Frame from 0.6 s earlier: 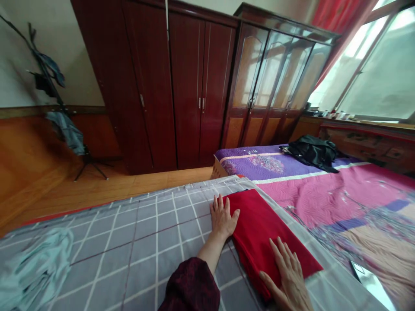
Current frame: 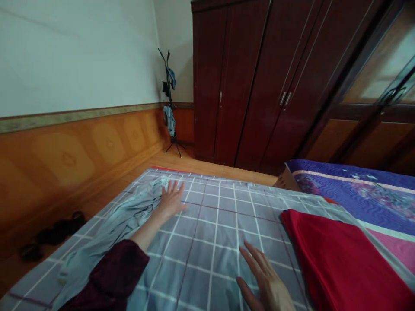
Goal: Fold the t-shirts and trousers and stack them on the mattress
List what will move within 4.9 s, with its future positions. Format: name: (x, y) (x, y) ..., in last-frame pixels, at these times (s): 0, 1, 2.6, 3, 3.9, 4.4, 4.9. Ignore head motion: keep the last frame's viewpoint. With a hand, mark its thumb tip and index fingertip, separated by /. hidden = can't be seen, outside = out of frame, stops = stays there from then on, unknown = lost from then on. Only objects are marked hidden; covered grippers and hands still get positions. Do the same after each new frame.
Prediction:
pale mint t-shirt: (117, 229) (209, 247) (193, 212) (186, 214) (195, 225) (187, 225) (174, 215)
left hand: (185, 208)/(184, 185) (217, 234)/(216, 216) (168, 185)/(166, 186) (203, 236)/(207, 239) (177, 203)/(176, 204) (186, 199)/(187, 191) (203, 236)/(208, 237)
right hand: (244, 277)/(239, 251) (246, 220)/(239, 219) (258, 218)/(254, 219) (238, 239)/(236, 249) (246, 221)/(242, 230) (235, 225)/(232, 224) (227, 239)/(221, 229)

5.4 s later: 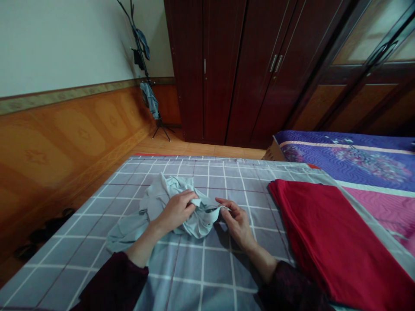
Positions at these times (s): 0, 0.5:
pale mint t-shirt: (166, 203) (176, 211)
left hand: (192, 202)/(199, 202) (175, 192)/(175, 195)
right hand: (222, 206)/(219, 209) (214, 216)/(212, 203)

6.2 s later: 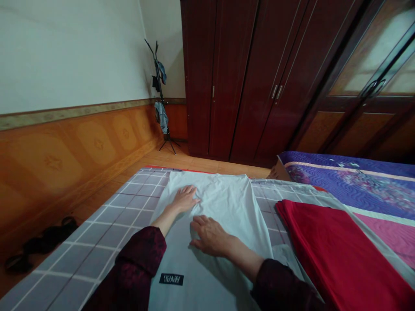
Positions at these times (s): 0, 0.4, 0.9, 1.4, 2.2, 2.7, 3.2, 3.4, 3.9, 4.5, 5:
pale mint t-shirt: (209, 251) (210, 231) (212, 218) (214, 218) (212, 215) (210, 215) (210, 213) (211, 215) (202, 222) (196, 236) (197, 240)
left hand: (198, 201)/(198, 193) (191, 184)/(186, 175) (179, 174)/(177, 170) (189, 174)/(190, 169) (185, 172)/(185, 170) (174, 168)/(173, 170) (201, 177)/(202, 178) (205, 182)/(207, 176) (180, 177)/(177, 170) (119, 248)/(119, 256) (119, 249)/(121, 243)
right hand: (194, 249)/(194, 235) (243, 182)/(246, 179) (248, 183)/(248, 181) (244, 182)/(242, 180) (250, 172)/(249, 175) (245, 174)/(245, 177) (214, 187)/(212, 179) (225, 178)/(228, 171) (219, 181)/(222, 174) stops

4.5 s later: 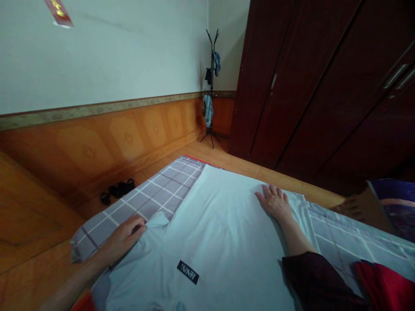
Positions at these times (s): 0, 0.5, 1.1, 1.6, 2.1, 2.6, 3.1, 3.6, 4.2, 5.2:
pale mint t-shirt: (217, 249) (217, 254) (223, 265) (221, 266) (220, 270) (216, 256) (223, 269) (224, 266) (228, 262) (221, 264)
left hand: (147, 226)/(146, 233) (147, 227)/(150, 222) (218, 235)/(220, 214) (217, 235)/(215, 210) (214, 232)/(213, 210) outside unknown
right hand: (258, 194)/(264, 186) (258, 193)/(264, 186) (233, 222)/(238, 207) (281, 225)/(292, 217) outside/(288, 293) outside unknown

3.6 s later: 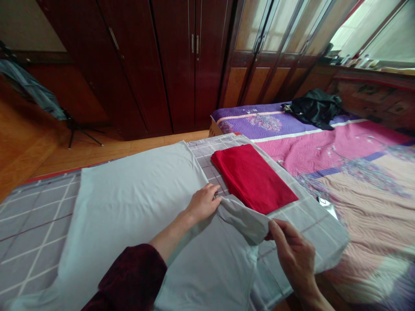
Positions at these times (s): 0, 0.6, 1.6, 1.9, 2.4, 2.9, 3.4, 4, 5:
left hand: (219, 198)/(222, 191) (230, 191)/(232, 188) (201, 209)/(200, 212) (197, 217)/(201, 208) (199, 201)/(199, 195) (215, 193)/(214, 193) (205, 205)/(202, 194) (200, 210)/(196, 189) (192, 230)/(194, 202)
right hand: (270, 222)/(266, 228) (277, 218)/(272, 225) (242, 257)/(229, 249) (241, 259)/(232, 263) (240, 266)/(231, 268) (243, 266)/(233, 268) (240, 272)/(230, 269) (238, 271)/(229, 268) (244, 283)/(233, 277)

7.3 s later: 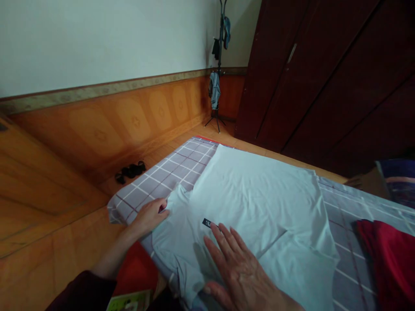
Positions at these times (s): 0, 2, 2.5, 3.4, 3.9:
pale mint t-shirt: (250, 229) (258, 221) (261, 222) (262, 218) (258, 212)
left hand: (166, 211)/(163, 212) (167, 198)/(164, 192) (179, 240)/(182, 233) (200, 195)/(206, 193) (198, 188)/(196, 190)
right hand: (211, 285)/(205, 242) (196, 222)/(196, 206) (211, 211)/(210, 197) (216, 213)/(210, 201) (215, 212)/(208, 201)

